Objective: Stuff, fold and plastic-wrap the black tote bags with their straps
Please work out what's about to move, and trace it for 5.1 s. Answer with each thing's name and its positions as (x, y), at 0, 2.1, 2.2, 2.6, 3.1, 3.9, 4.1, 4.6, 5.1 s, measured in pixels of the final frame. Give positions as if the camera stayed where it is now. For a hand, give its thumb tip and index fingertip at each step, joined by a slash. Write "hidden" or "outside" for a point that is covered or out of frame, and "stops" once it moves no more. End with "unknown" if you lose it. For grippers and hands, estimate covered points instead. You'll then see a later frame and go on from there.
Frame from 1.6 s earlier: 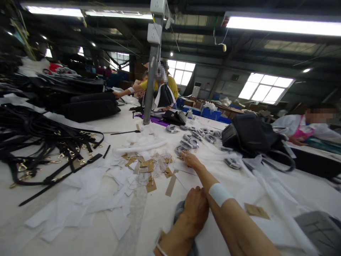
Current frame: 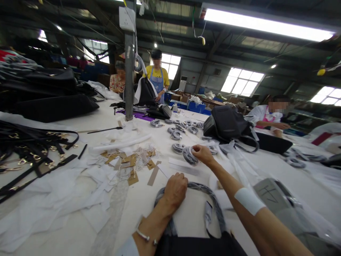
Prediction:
black tote bag with gold clasp: (194, 247) hidden hidden outside outside outside stops
coiled plastic-wrapped strap: (190, 156) hidden hidden (188, 200) (187, 203) (188, 203) (189, 196) (186, 196) (187, 198)
brown cardboard strip: hidden (163, 166) (172, 161) (198, 164) (195, 195) (189, 195) (190, 193) (192, 200) (192, 199)
right hand: (193, 152)/(192, 150) (167, 173)/(168, 169) (171, 162)/(173, 161) (193, 167)/(197, 165) (194, 192)/(191, 194) (196, 189)/(191, 184) (198, 187)/(190, 179) (196, 189)/(188, 182) (194, 196)/(187, 188)

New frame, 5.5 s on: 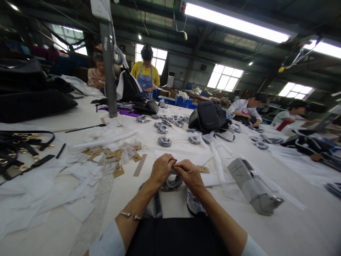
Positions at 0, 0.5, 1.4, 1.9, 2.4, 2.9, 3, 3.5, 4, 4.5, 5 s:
black tote bag with gold clasp: (175, 238) (177, 239) (177, 238) (180, 240) (187, 238) (190, 238) (190, 238) (190, 240) (191, 239) (191, 240) (188, 245)
coiled plastic-wrapped strap: (172, 180) (176, 182) (172, 182) (171, 183) (178, 181) (179, 181) (179, 181) (179, 181) (179, 181) (179, 181) (176, 183)
left hand: (174, 160)/(175, 164) (180, 165)/(180, 168) (175, 172)/(173, 170) (175, 170)/(172, 170) stops
right hand: (176, 167)/(173, 167) (178, 173)/(178, 168) (179, 168)/(179, 169) (180, 179)/(175, 170) (234, 175)/(229, 171) (264, 196)/(253, 178) (260, 193)/(246, 181) (253, 222)/(240, 205) (273, 190)/(272, 194) (286, 196)/(280, 197) unknown

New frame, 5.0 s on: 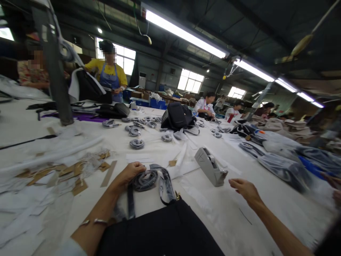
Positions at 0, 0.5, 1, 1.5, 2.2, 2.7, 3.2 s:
black tote bag with gold clasp: (163, 233) (158, 238) (157, 240) (157, 240) outside outside (156, 243)
coiled plastic-wrapped strap: (145, 180) (141, 181) (138, 181) (141, 177) (147, 175) (153, 198) (153, 198)
left hand: (148, 168)/(142, 170) (146, 169)/(142, 169) (145, 169)/(142, 169) (144, 166)/(142, 166) (141, 169)/(144, 162) (107, 225)/(102, 220) unknown

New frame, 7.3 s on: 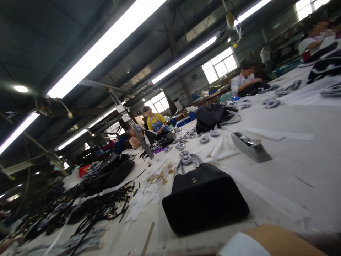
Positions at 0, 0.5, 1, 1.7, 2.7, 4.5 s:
black tote bag with gold clasp: (201, 196) (201, 196) (201, 196) (210, 197) (216, 210) (195, 201)

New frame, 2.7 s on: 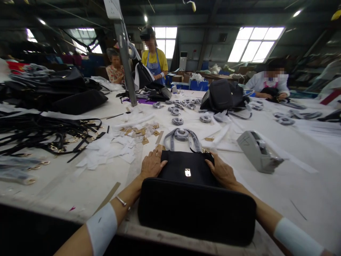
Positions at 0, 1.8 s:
black tote bag with gold clasp: (192, 191) (184, 187)
left hand: (165, 160)/(162, 147) (199, 225)/(203, 199)
right hand: (207, 159)/(209, 151) (243, 251)/(235, 237)

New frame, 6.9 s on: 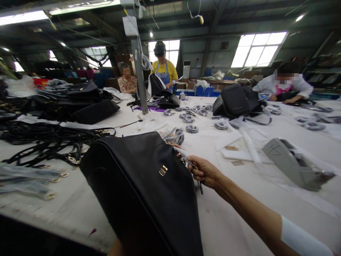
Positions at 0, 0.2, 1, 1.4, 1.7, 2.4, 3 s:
black tote bag with gold clasp: (149, 192) (157, 190) (154, 205) (152, 213) (149, 211) (151, 205) (154, 208)
coiled plastic-wrapped strap: (175, 137) (183, 140) (186, 150) stops
right hand: (187, 158)/(188, 161) (202, 155)/(202, 156) unknown

